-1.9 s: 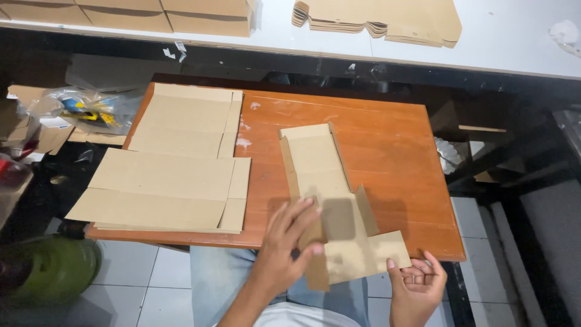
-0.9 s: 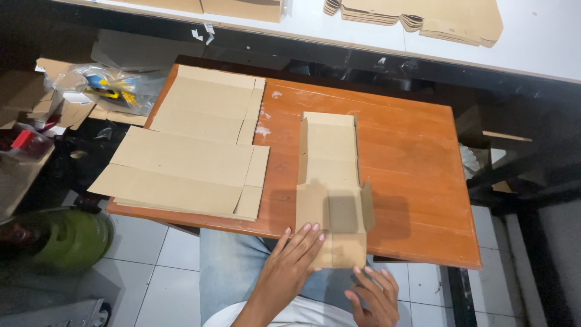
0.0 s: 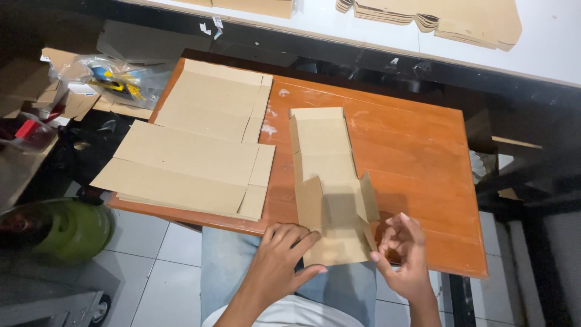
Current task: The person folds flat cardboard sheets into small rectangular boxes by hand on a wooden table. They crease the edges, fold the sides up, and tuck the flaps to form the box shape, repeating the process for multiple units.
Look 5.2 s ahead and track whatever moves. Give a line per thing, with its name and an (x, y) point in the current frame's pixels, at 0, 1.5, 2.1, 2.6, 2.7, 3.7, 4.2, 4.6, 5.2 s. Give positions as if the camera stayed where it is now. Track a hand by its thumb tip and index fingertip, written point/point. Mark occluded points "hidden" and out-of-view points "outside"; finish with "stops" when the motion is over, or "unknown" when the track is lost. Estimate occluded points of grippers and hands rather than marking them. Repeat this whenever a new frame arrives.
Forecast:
brown cardboard box: (330, 189) (323, 181) (336, 193) (330, 193) (328, 194) (316, 209) (322, 206) (324, 212) (321, 213)
left hand: (328, 270)/(319, 240) (291, 199)/(285, 152) (316, 183)/(295, 156) (294, 176)/(302, 143) (292, 176)/(301, 142) (270, 165)/(277, 166) (279, 192)/(289, 156) (273, 197)/(299, 174) (272, 243)/(301, 233)
right hand: (375, 248)/(397, 215) (365, 201)/(356, 163) (344, 189)/(370, 143) (361, 174)/(373, 153) (364, 174)/(371, 153) (381, 263)/(370, 196) (349, 224)/(353, 191) (353, 218)/(371, 187) (352, 218)/(354, 185)

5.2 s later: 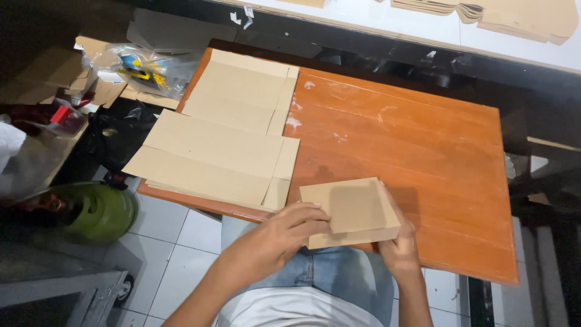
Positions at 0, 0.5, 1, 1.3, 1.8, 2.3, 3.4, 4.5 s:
brown cardboard box: (349, 212) (350, 213) (347, 212) (349, 212) (350, 210) (350, 208) (346, 201) (351, 175)
left hand: (299, 239)/(330, 231) (303, 238)/(327, 233) (308, 235)/(327, 230) (309, 235)/(329, 229) (312, 236)/(331, 227) (314, 235)/(334, 229) (317, 235)/(324, 223) (288, 210)/(286, 201)
right hand: (380, 217)/(382, 184) (391, 231)/(389, 201) (388, 243)/(391, 211) (403, 233)/(397, 220) (411, 226)/(399, 217) (404, 227)/(403, 215) (389, 231)/(395, 208) (386, 215)/(384, 165)

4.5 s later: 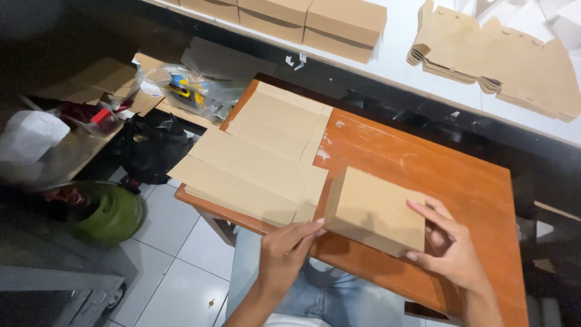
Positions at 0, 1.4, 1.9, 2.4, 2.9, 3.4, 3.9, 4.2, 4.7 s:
brown cardboard box: (377, 211) outside stops
flat die-cut cardboard sheet: (268, 156) (268, 157) (276, 160) (343, 183) (402, 206) (399, 211) (396, 223) (389, 218) (391, 214)
left hand: (320, 233)/(321, 225) (252, 183)/(255, 171) (265, 198)/(262, 183) (307, 222)/(300, 223) (371, 235)/(385, 217) (375, 281)/(385, 227) (368, 257)/(372, 257) (362, 214)/(371, 195) (370, 220)/(371, 199)
right hand: (407, 253)/(408, 206) outside (283, 234)/(276, 208) (410, 234)/(420, 221) (370, 271)/(384, 238) (420, 280)/(447, 252) (425, 278)/(422, 272) (414, 231)/(406, 218) (365, 235)/(370, 210)

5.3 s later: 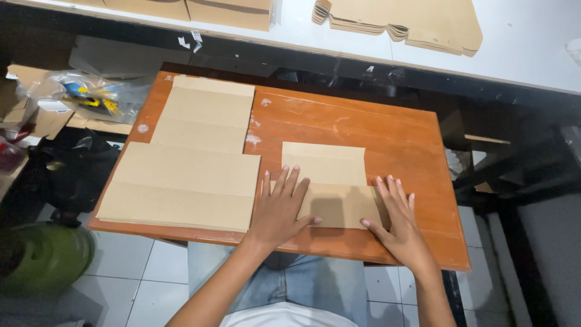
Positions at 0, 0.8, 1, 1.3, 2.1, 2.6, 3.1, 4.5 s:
flat die-cut cardboard sheet: (327, 188) (339, 193) (337, 211) (344, 205) (346, 206) (347, 205) (349, 209) (337, 220)
left hand: (323, 220)/(306, 182) (298, 247)/(316, 244) (299, 282)/(318, 263) (331, 287)/(338, 250) (350, 149)/(337, 132) (323, 139)/(321, 136) (325, 142)/(322, 133) (321, 191)/(318, 163)
right hand: (363, 218)/(377, 179) (379, 189)/(381, 156) (362, 158)/(369, 120) (346, 149)/(347, 130) (353, 153)/(350, 136) (365, 149)/(362, 140) (371, 142)/(374, 130) (315, 195)/(317, 165)

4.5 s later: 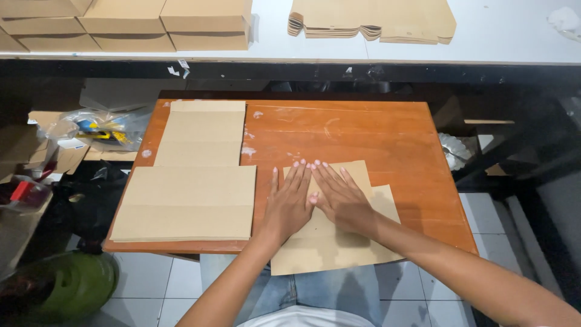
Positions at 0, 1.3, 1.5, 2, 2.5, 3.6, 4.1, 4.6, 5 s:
flat die-cut cardboard sheet: (334, 220) (328, 218) (329, 208) (327, 197) (333, 184) (329, 184) (330, 186) (307, 174) (335, 191)
left hand: (315, 193)/(310, 167) (307, 205)/(301, 167) (277, 157)/(279, 142) (295, 147)/(287, 129) (284, 237)/(275, 216) (294, 259)/(309, 250) (296, 258)/(306, 251) (296, 258)/(307, 249) (291, 256)/(277, 231)
right hand: (309, 198)/(310, 169) (359, 230)/(359, 191) (334, 276)/(326, 240) (333, 270)/(318, 250) (318, 257)/(312, 229) (317, 263)/(314, 229) (304, 266)/(303, 223) (307, 266)/(308, 218) (344, 257)/(331, 240)

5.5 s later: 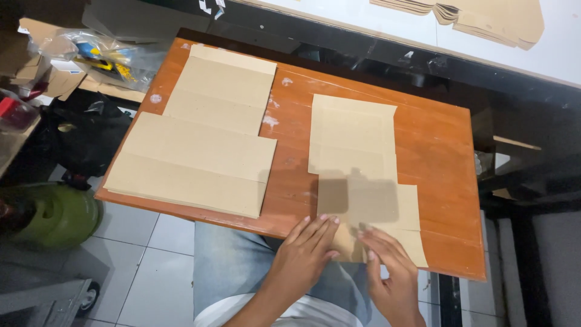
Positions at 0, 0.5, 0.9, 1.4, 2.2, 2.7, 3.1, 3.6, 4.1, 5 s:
flat die-cut cardboard sheet: (360, 180) (362, 181) (362, 180) (364, 185) (355, 185) (354, 181) (355, 185) (358, 192) (357, 208) (359, 206)
left hand: (336, 250)/(338, 222) (339, 252)/(333, 226) (336, 252)/(335, 232) (328, 245)/(334, 225) (337, 209)/(323, 177) (332, 208)/(325, 182) (332, 209)/(326, 179) (338, 207)/(316, 175) (351, 204)/(334, 170) (348, 204)/(327, 170)
right hand: (364, 252)/(350, 235) (320, 209)/(321, 175) (315, 212)/(324, 178) (326, 236)/(333, 192) (345, 251)/(330, 224) (313, 179)/(316, 150) (315, 185)/(318, 157) (320, 170)/(328, 138) (351, 164)/(338, 153) (310, 168)/(314, 145)

